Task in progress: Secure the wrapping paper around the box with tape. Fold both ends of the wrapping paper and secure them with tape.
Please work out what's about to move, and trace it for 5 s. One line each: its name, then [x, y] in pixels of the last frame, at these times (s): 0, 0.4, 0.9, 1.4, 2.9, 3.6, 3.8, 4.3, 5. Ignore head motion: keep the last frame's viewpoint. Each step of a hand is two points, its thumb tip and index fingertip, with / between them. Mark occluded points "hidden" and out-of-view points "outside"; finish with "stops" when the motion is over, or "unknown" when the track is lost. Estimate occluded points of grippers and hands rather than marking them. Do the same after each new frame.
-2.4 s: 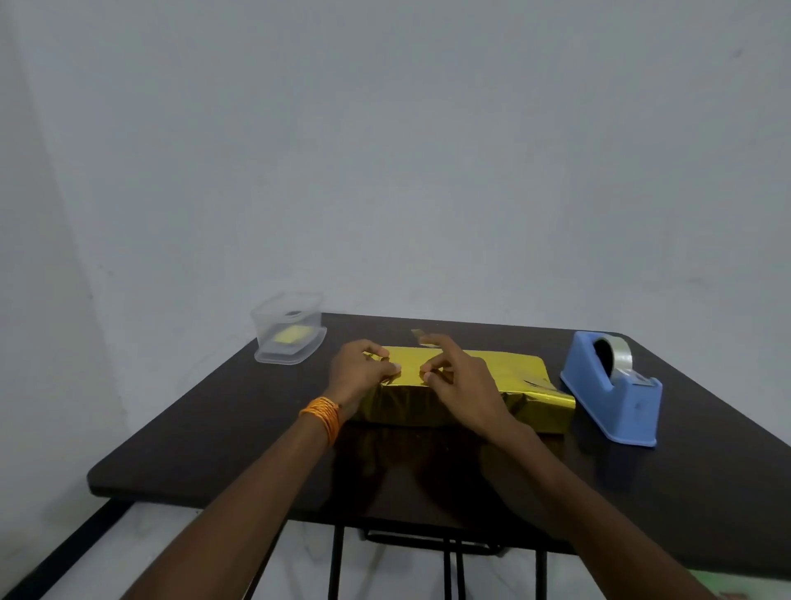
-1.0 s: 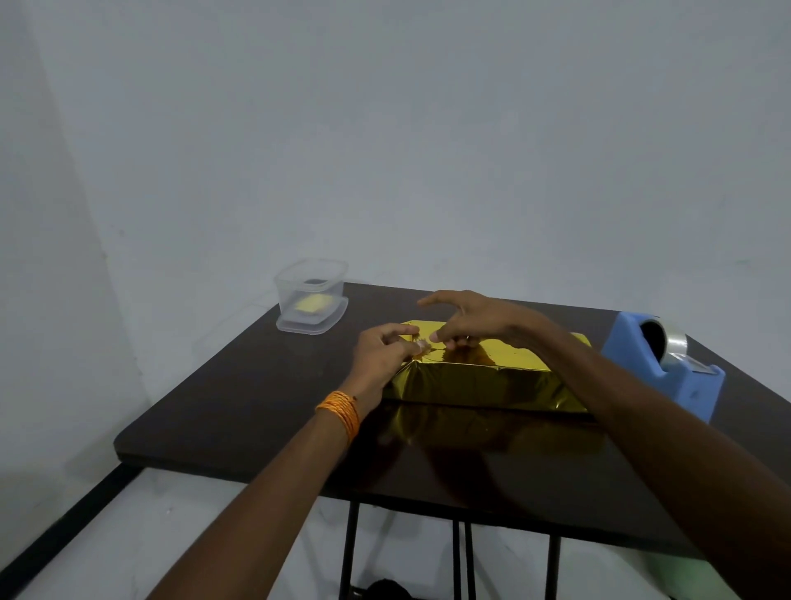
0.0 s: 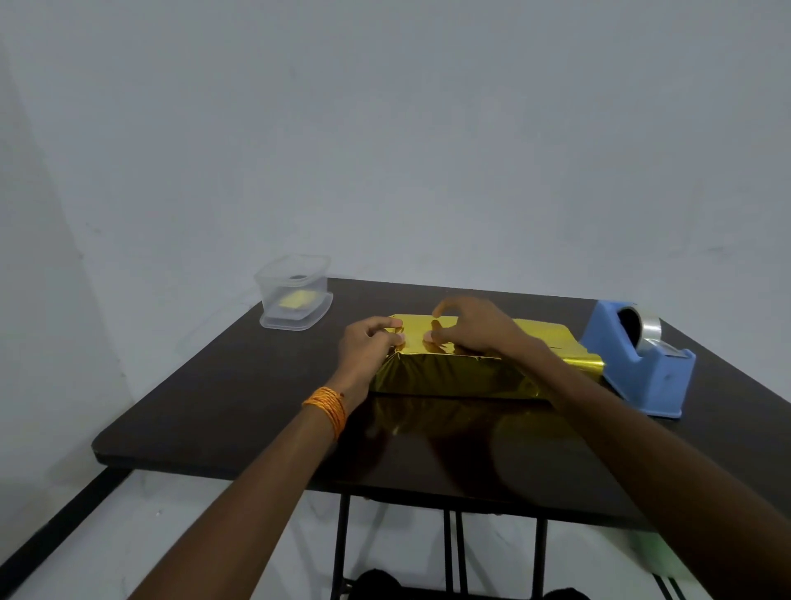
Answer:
box wrapped in gold foil paper: [476, 360] [481, 359] [482, 358] [479, 358] [462, 360] [484, 295] [492, 294] [493, 304] [506, 315]
left hand: [399, 337]/[402, 322] [412, 332]/[403, 323] [410, 334]/[404, 325] [383, 326]/[380, 307] [419, 310]/[418, 341] [418, 271]/[424, 285] [461, 287]/[441, 280] [513, 297]/[450, 254] [478, 275]/[439, 233]
right hand: [423, 333]/[433, 314] [424, 336]/[432, 316] [422, 336]/[431, 318] [424, 335]/[433, 316] [516, 374]/[493, 325] [515, 303]/[516, 278] [537, 274]/[514, 281] [532, 263]/[552, 250] [516, 307]/[549, 238]

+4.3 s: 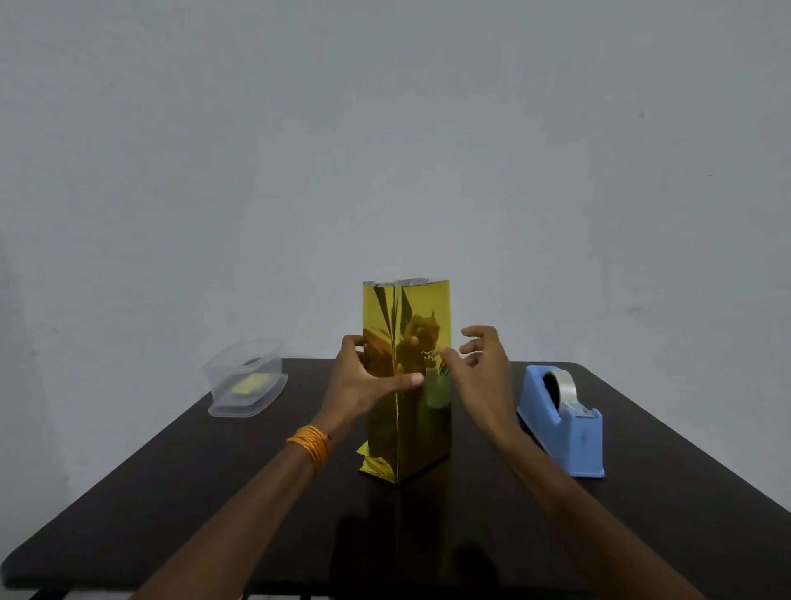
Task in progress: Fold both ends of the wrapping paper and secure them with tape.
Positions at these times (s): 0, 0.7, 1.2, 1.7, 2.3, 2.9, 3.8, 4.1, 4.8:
box wrapped in gold foil paper: [407, 384] [417, 393] [414, 395] [414, 393] [414, 393] [414, 393] [414, 393] [414, 393] [412, 401]
piece of clear tape: hidden hidden hidden hidden hidden hidden [590, 435] [605, 402] [455, 298]
left hand: [423, 376]/[375, 338] [394, 357]/[361, 321] [411, 375]/[383, 339] [419, 344]/[409, 349] [581, 437]/[559, 423] [588, 438]/[565, 430] [590, 443]/[566, 427] [543, 422]/[551, 397] [372, 259]/[381, 260]
right hand: [441, 343]/[460, 329] [430, 384]/[456, 319] [439, 376]/[456, 312] [488, 361]/[498, 330] [596, 402]/[619, 435] [571, 396]/[581, 410] [591, 442]/[600, 461] [608, 405]/[605, 400] [452, 312]/[450, 289]

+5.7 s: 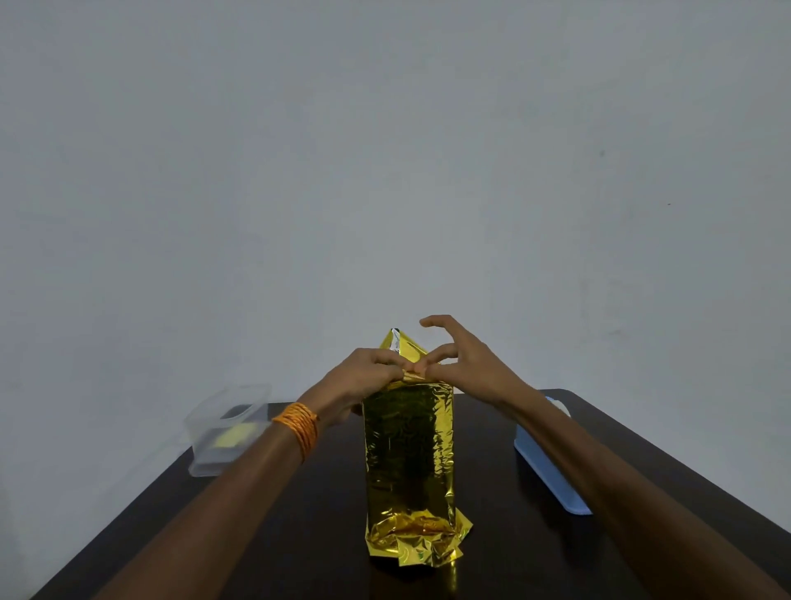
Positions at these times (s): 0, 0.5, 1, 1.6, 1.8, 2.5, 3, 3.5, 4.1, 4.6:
piece of clear tape: [424, 330] [428, 334] [432, 327] [431, 332] [431, 334] [421, 307] [393, 322] [386, 331] [420, 344] [428, 359]
left hand: [402, 367]/[416, 367] [411, 362]/[413, 367] [409, 372]/[413, 368] [410, 375]/[412, 363] [410, 375]/[411, 364] [406, 372]/[409, 362] [408, 370]/[412, 363] [409, 370]/[405, 361] [408, 376]/[409, 364] [401, 341]/[361, 316]
right hand: [419, 371]/[420, 325] [413, 370]/[422, 326] [416, 374]/[427, 318] [419, 378]/[424, 324] [418, 378]/[423, 325] [424, 355]/[415, 306] [398, 361]/[388, 312] [400, 372]/[381, 319] [403, 365]/[414, 333] [412, 370]/[421, 354]

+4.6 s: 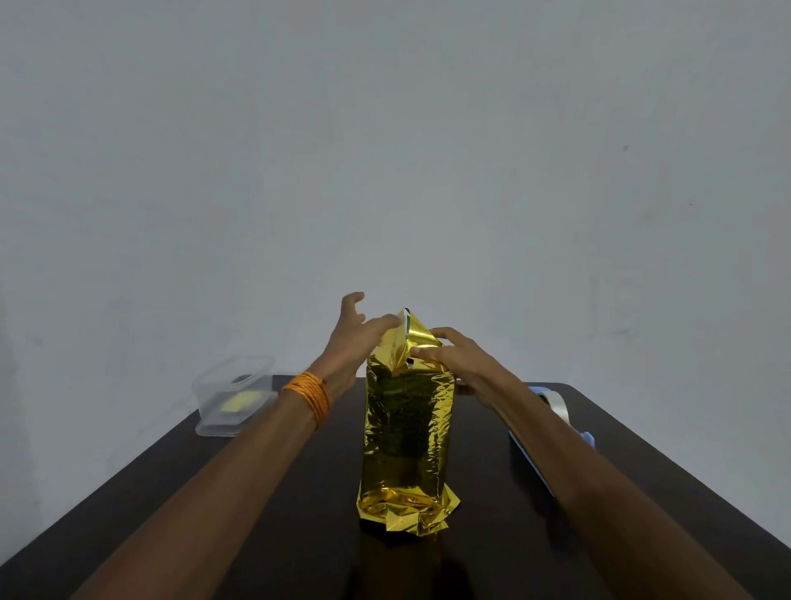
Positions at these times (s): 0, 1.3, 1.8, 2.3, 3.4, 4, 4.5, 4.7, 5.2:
piece of clear tape: hidden hidden hidden hidden hidden [577, 455] [580, 381] [511, 332] [433, 318]
left hand: [405, 320]/[368, 294] [400, 356]/[390, 323] [411, 352]/[387, 323] [548, 360]/[541, 360] [579, 464]/[553, 446] [580, 463]/[553, 451] [526, 380]/[538, 357] [490, 300]/[511, 297] [360, 337]/[400, 334]
right hand: [414, 350]/[424, 336] [412, 348]/[424, 337] [409, 346]/[425, 337] [538, 355]/[539, 357] [561, 412]/[573, 421] [578, 460]/[586, 480] [576, 397]/[571, 372] [508, 358]/[504, 324] [435, 332]/[428, 307]

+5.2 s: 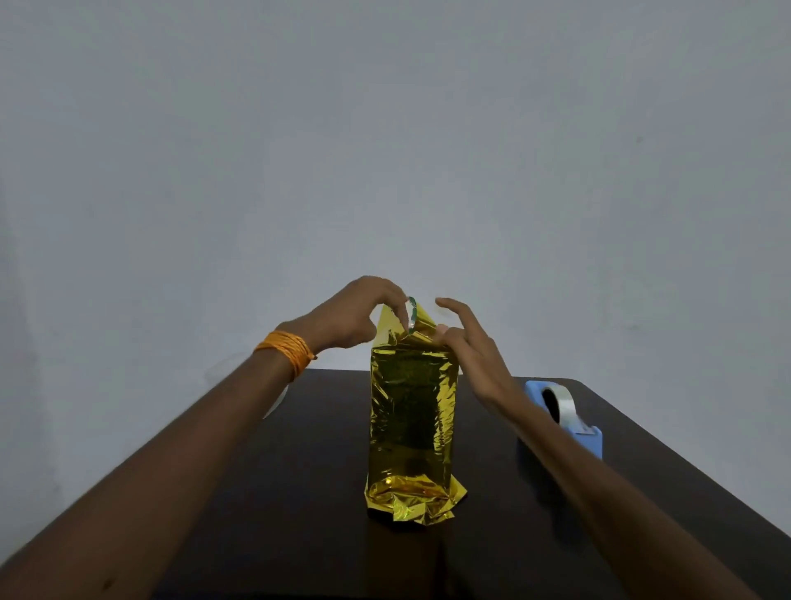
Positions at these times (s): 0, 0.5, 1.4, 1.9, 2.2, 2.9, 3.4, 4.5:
piece of clear tape: [440, 310] [442, 313] [449, 314] [455, 308] [461, 310] [429, 288] [412, 291] [442, 324]
left hand: [368, 329]/[407, 326] [354, 268]/[369, 268] [399, 337]/[410, 341] [403, 340]/[419, 342] [413, 341]/[421, 336] [433, 360]/[422, 336] [437, 365]/[417, 334] [436, 371]/[419, 338]
right hand: [442, 324]/[435, 300] [450, 323]/[441, 302] [452, 323]/[441, 303] [446, 322]/[449, 296] [446, 326]/[452, 298] [434, 332]/[423, 279] [415, 329]/[408, 283] [434, 335]/[438, 320]

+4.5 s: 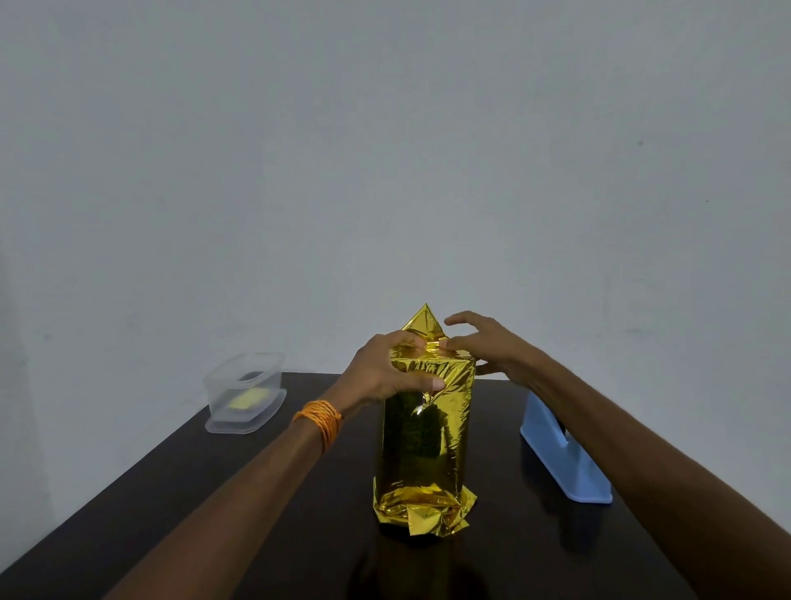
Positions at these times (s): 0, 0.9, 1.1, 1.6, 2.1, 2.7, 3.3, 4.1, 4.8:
piece of clear tape: hidden hidden hidden hidden hidden hidden hidden [622, 454] [447, 311]
left hand: [444, 378]/[425, 344] [429, 355]/[417, 324] [429, 353]/[416, 324] [429, 343]/[411, 321] [517, 274]/[523, 277] [585, 459]/[576, 455] [595, 465]/[571, 454] [560, 463]/[560, 433] [414, 275]/[427, 265]
right hand: [440, 341]/[443, 325] [440, 341]/[445, 331] [440, 333]/[447, 332] [456, 335]/[456, 333] [555, 347]/[553, 347] [585, 429]/[592, 449] [588, 420]/[592, 431] [623, 455]/[621, 461] [440, 374]/[444, 305]

